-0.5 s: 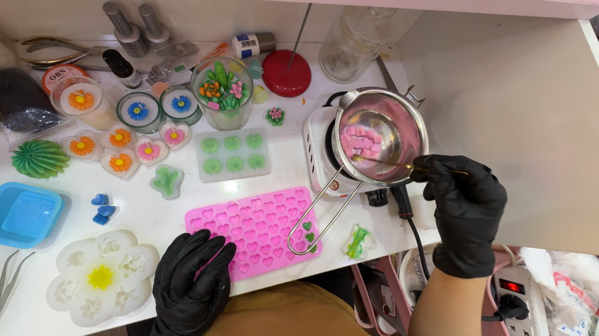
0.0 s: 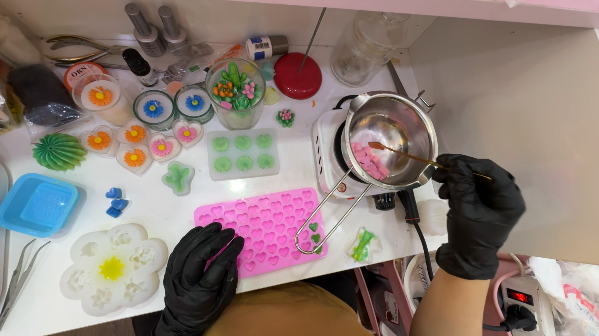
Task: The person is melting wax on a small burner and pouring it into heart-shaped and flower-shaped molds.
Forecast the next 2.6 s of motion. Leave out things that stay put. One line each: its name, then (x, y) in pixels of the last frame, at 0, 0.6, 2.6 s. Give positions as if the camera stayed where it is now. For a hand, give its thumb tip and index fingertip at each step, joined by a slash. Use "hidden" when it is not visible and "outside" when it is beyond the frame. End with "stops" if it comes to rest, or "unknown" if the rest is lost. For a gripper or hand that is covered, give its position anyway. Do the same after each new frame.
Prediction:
thin gold stirring spoon: (428, 161) (426, 159) (377, 185)
left hand: (226, 259)/(240, 239) (228, 258)/(242, 238) (200, 284)/(198, 274)
right hand: (455, 169)/(454, 166) (455, 169)/(458, 164) outside/(274, 321)

